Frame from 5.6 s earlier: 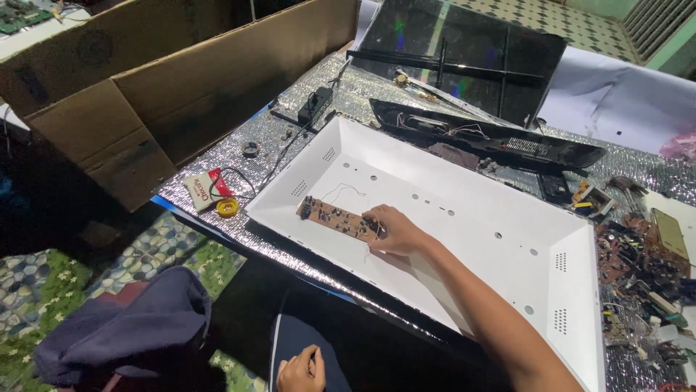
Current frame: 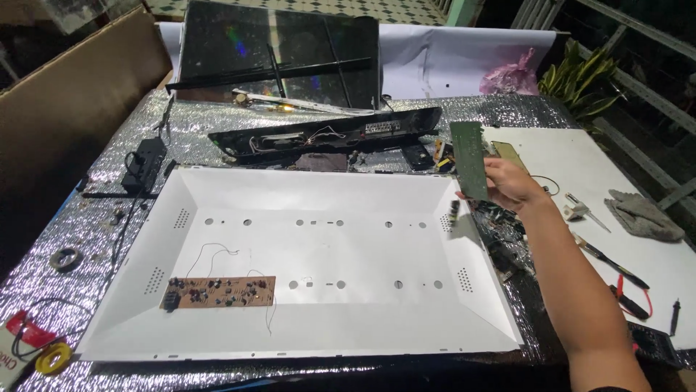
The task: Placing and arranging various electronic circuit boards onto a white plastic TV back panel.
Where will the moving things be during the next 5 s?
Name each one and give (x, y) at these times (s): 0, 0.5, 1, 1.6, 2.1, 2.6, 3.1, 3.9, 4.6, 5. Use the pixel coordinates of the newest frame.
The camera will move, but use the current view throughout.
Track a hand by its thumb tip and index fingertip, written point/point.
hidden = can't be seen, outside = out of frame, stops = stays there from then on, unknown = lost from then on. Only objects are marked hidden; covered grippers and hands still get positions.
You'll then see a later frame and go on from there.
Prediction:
reddish-brown circuit board with green underside: (469, 160) (445, 146) (274, 242) (215, 266) (218, 257) (209, 263) (206, 265) (206, 265) (203, 260) (187, 272)
small circuit board with yellow transformer: (454, 213) (441, 204) (343, 229) (283, 230) (286, 228) (275, 227) (269, 230) (260, 235) (271, 219) (288, 231)
right hand: (471, 164)/(460, 167) (446, 153)/(438, 155) (297, 230)/(292, 227) (244, 244)/(230, 242) (241, 232)/(239, 237) (208, 257)/(220, 243) (236, 230)/(234, 225) (246, 253)/(241, 236) (269, 229)/(267, 216) (296, 235)/(281, 234)

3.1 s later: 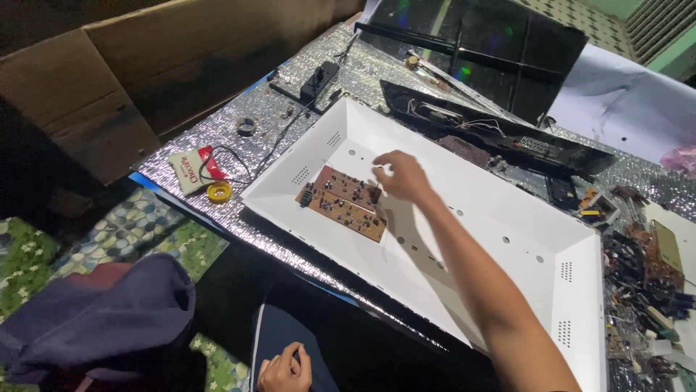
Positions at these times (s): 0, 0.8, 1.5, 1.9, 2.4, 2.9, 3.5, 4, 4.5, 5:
small circuit board with yellow transformer: (394, 185) (386, 185) (397, 177) (409, 194) (411, 195) (406, 193) (392, 202) (367, 186) (375, 189) (395, 201)
right hand: (371, 170)/(369, 166) (369, 194)/(368, 178) (393, 185)/(394, 172) (415, 202)/(401, 194) (413, 192)/(402, 190) (401, 209)/(395, 178) (390, 217)/(382, 185) (356, 200)/(358, 178) (365, 201)/(365, 173) (386, 212)/(388, 186)

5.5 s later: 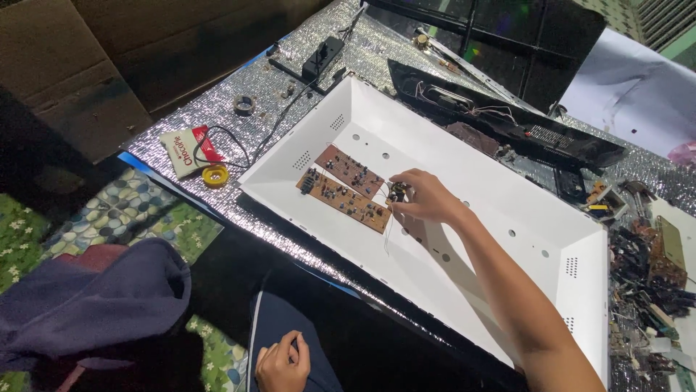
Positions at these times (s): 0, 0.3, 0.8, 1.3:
right hand: (391, 204)/(390, 180) (388, 203)/(389, 177) (385, 202)/(388, 175) (354, 180)/(356, 161)

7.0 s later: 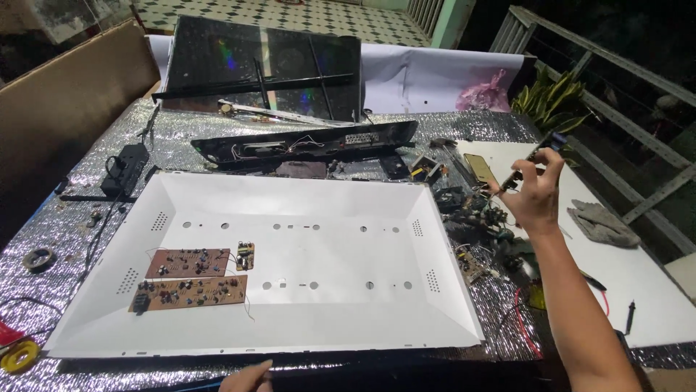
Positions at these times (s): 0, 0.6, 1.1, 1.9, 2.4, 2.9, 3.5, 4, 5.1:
orange circuit board with large capacitors: (531, 161) (574, 150) (596, 126) (600, 128) (554, 156) (493, 192) (482, 230) (469, 228) (451, 171)
small dark red circuit board: hidden (480, 209) (497, 209) (509, 217) (485, 226) hidden hidden (423, 280) (431, 264)
left hand: (267, 378)/(273, 361) (342, 310)/(339, 286) (410, 256)/(391, 227) (496, 235)/(484, 222) (491, 238)/(472, 227) (488, 197)/(484, 192) (487, 213)/(460, 231) (462, 218)/(444, 234) (437, 176)/(445, 196)
right hand: (493, 177)/(517, 166) (528, 159)/(565, 147) (547, 139)/(586, 124) (541, 144)/(586, 132) (510, 172)/(538, 159) (478, 189)/(495, 161) (470, 257)/(479, 239) (474, 240)/(478, 223) (463, 270)/(460, 249)

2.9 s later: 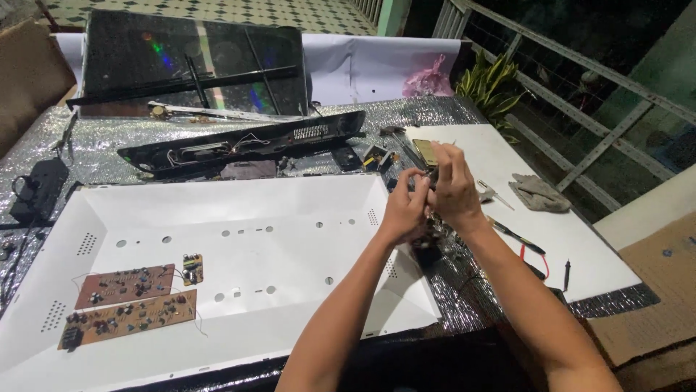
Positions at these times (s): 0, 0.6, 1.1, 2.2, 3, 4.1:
orange circuit board with large capacitors: (435, 174) (429, 212) (419, 210) (393, 158) (429, 136) (253, 161)
small dark red circuit board: hidden hidden (380, 266) (383, 251) (412, 227) (283, 258)
left hand: (430, 180)/(427, 175) (431, 195)/(410, 215) (412, 202)/(397, 219) (381, 164)/(389, 182) (415, 142)/(426, 151) (245, 181)/(263, 176)
right hand: (422, 173)/(433, 144) (421, 238)/(428, 221) (424, 221)/(426, 205) (418, 251)/(414, 232) (458, 198)/(453, 201) (347, 236)/(342, 227)

